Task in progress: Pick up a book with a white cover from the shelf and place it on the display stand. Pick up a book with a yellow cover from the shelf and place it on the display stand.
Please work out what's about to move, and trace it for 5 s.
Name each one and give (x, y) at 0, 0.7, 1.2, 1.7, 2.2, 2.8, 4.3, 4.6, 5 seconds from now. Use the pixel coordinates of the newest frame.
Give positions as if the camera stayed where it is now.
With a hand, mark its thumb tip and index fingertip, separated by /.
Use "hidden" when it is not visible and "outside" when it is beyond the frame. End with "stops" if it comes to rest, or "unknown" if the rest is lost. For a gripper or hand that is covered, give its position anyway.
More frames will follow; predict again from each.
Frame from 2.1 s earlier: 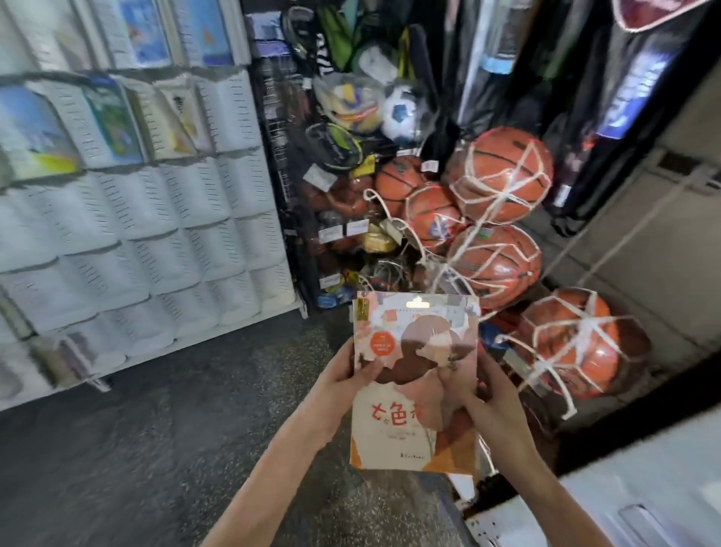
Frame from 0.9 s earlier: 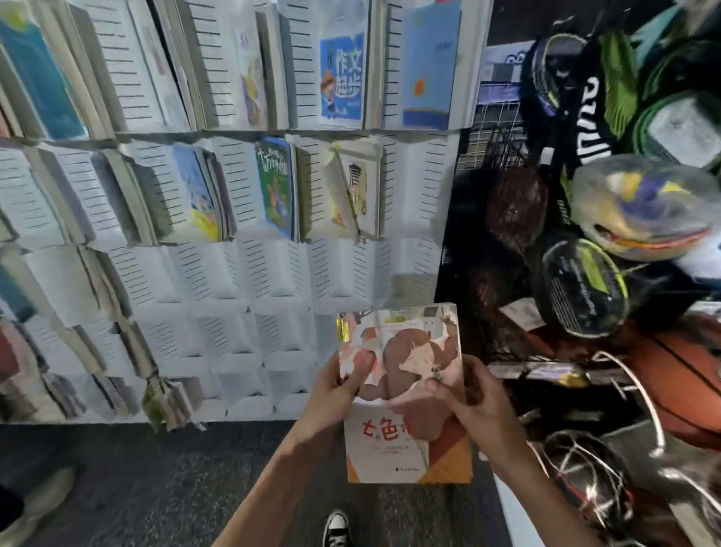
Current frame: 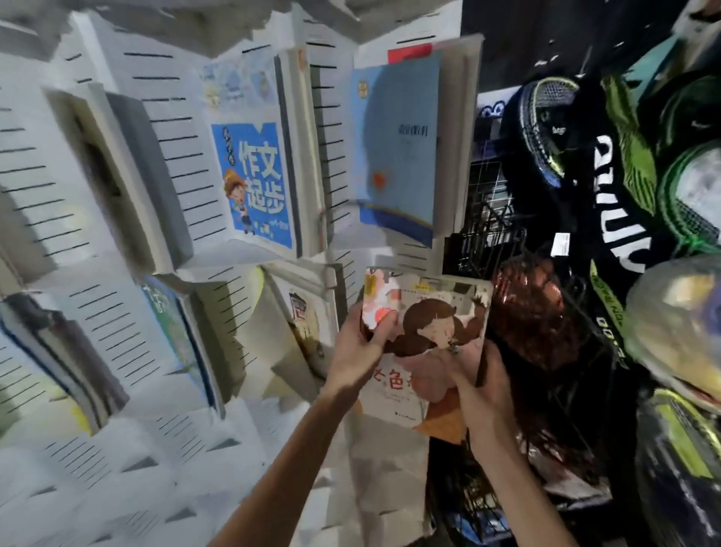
white and pink books with girl illustration: (419, 352) (406, 304) (412, 304) (394, 306) stops
left hand: (395, 312)/(383, 301) (398, 302)/(384, 276) (417, 296)/(385, 275) (409, 313)/(401, 292) (402, 409)/(396, 397) outside unknown
right hand: (444, 353)/(458, 334) (420, 311)/(437, 296) (428, 323)/(451, 298) (431, 333)/(460, 303) (457, 438)/(464, 409) unknown

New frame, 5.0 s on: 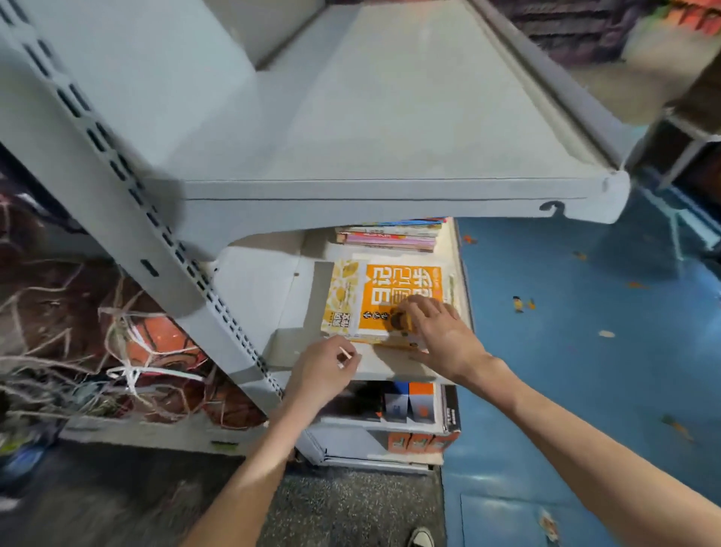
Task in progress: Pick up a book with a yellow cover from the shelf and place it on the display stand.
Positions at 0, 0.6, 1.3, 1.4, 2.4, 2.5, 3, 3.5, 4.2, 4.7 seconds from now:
yellow-orange diary writing books: (384, 301) (383, 296) (376, 306) (376, 308) (343, 354) (330, 379) outside outside hidden hidden
left hand: (359, 354)/(356, 353) (370, 331)/(374, 337) (355, 313)/(366, 327) (354, 314)/(367, 330) (330, 347)/(316, 339) (308, 368)/(298, 357) outside outside unknown
right hand: (408, 351)/(403, 301) (401, 340)/(396, 303) (394, 353)/(390, 308) (397, 358)/(392, 306) (382, 342)/(386, 318) (361, 360)/(361, 338) outside/(142, 511) outside unknown

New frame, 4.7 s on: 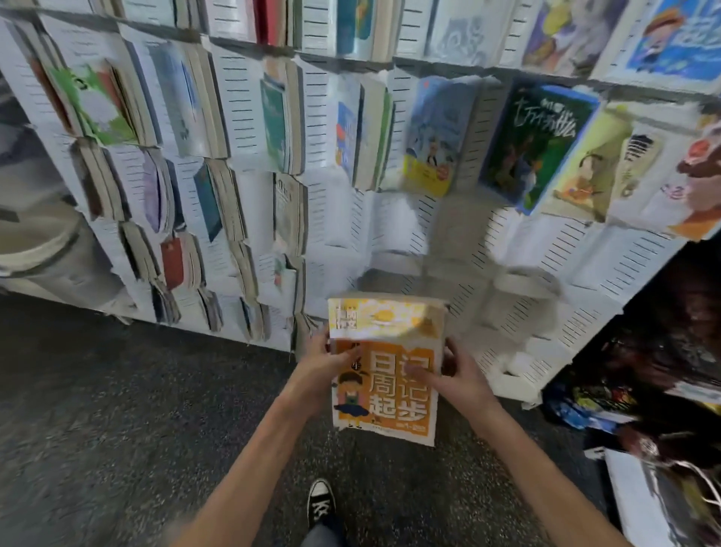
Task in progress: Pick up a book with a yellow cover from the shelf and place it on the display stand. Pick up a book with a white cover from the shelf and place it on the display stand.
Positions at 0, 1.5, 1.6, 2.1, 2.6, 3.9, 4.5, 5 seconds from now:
yellow-orange diary writing books: (385, 369) (343, 214) (343, 216) (344, 218) (342, 215) hidden hidden hidden
left hand: (365, 350)/(357, 331) (343, 212)/(348, 207) (344, 213)/(348, 209) (347, 221)/(347, 213) (352, 244)/(348, 246) outside unknown
right hand: (408, 371)/(423, 343) (348, 222)/(361, 216) (345, 219)/(364, 217) (351, 228)/(370, 229) (375, 256)/(390, 256) outside unknown

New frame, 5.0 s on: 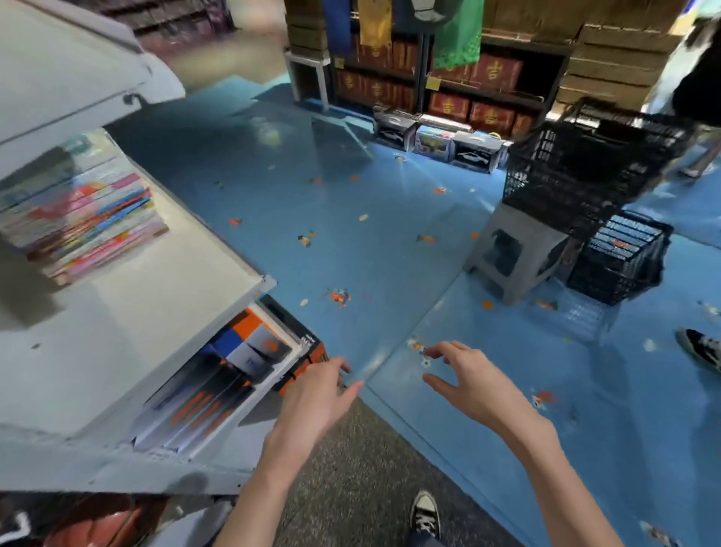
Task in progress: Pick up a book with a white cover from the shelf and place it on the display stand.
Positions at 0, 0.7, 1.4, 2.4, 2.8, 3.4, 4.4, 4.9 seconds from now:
white and teal fairy tale books: hidden hidden (73, 145) (73, 145) (77, 139) (102, 146) (217, 192) (314, 281)
left hand: (364, 379)/(353, 372) (342, 187)/(332, 191) (217, 151)/(210, 164) (131, 146)/(118, 154) (107, 147)/(119, 132) (125, 143)/(138, 170) (237, 179)/(232, 194) (347, 277)/(333, 288)
right hand: (425, 377)/(427, 355) (376, 178)/(375, 172) (231, 144)/(218, 145) (77, 117)/(95, 130) (92, 117)/(123, 125) (129, 115)/(134, 129) (236, 153)/(212, 184) (320, 227)/(302, 260)

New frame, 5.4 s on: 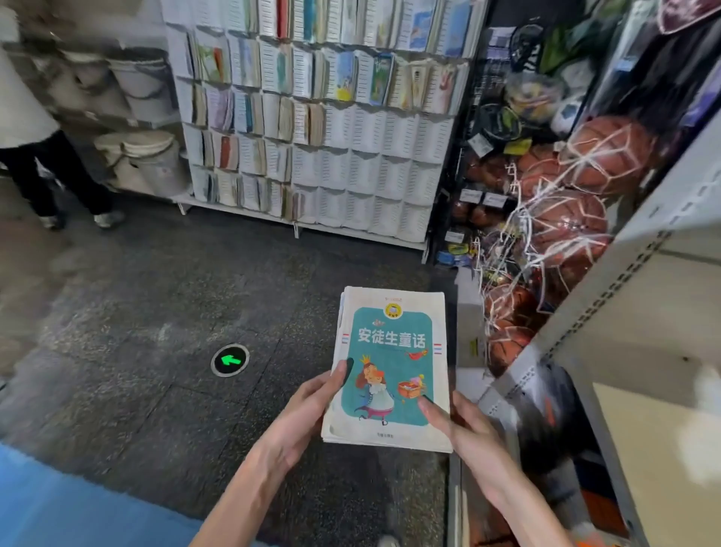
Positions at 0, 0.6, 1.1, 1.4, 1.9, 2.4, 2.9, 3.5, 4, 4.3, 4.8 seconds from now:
white and teal fairy tale books: (390, 368) (340, 192) (321, 139) (328, 117) (343, 109) (341, 108) (336, 106) (337, 107) (340, 103) stops
left hand: (346, 367)/(363, 376) (313, 199)/(323, 211) (308, 151)/(311, 158) (317, 129)/(320, 133) (335, 115)/(333, 120) (335, 112)/(332, 122) (333, 108)/(333, 118) (334, 116)/(334, 119) (339, 118)/(339, 121) stops
right hand: (424, 395)/(431, 374) (359, 205)/(359, 206) (333, 152)/(336, 152) (340, 127)/(340, 131) (351, 116)/(352, 119) (347, 112)/(351, 118) (348, 106)/(353, 115) (345, 114)/(351, 114) (344, 112)/(351, 113) (345, 117)/(351, 119) (348, 119)/(356, 121)

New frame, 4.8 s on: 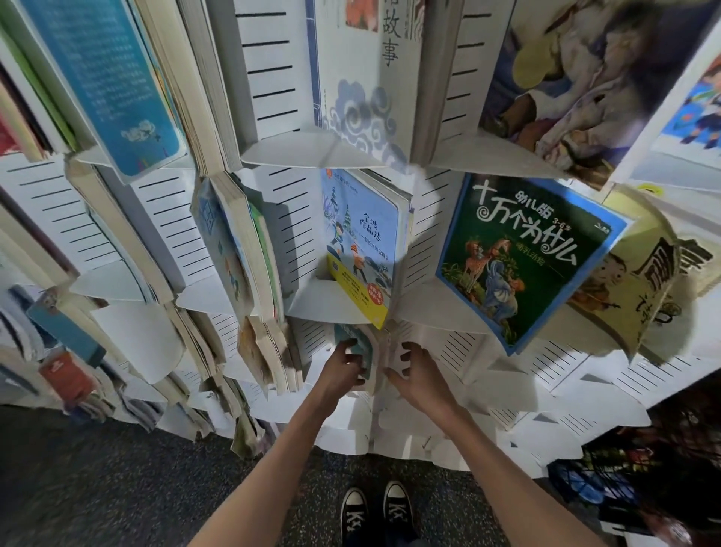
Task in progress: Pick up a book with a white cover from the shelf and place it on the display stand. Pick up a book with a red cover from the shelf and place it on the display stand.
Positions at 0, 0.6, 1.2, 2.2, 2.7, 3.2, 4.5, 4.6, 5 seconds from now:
left hand: (359, 362)/(359, 345) (413, 400)/(404, 391) outside unknown
right hand: (383, 368)/(403, 344) (481, 435)/(492, 411) outside unknown

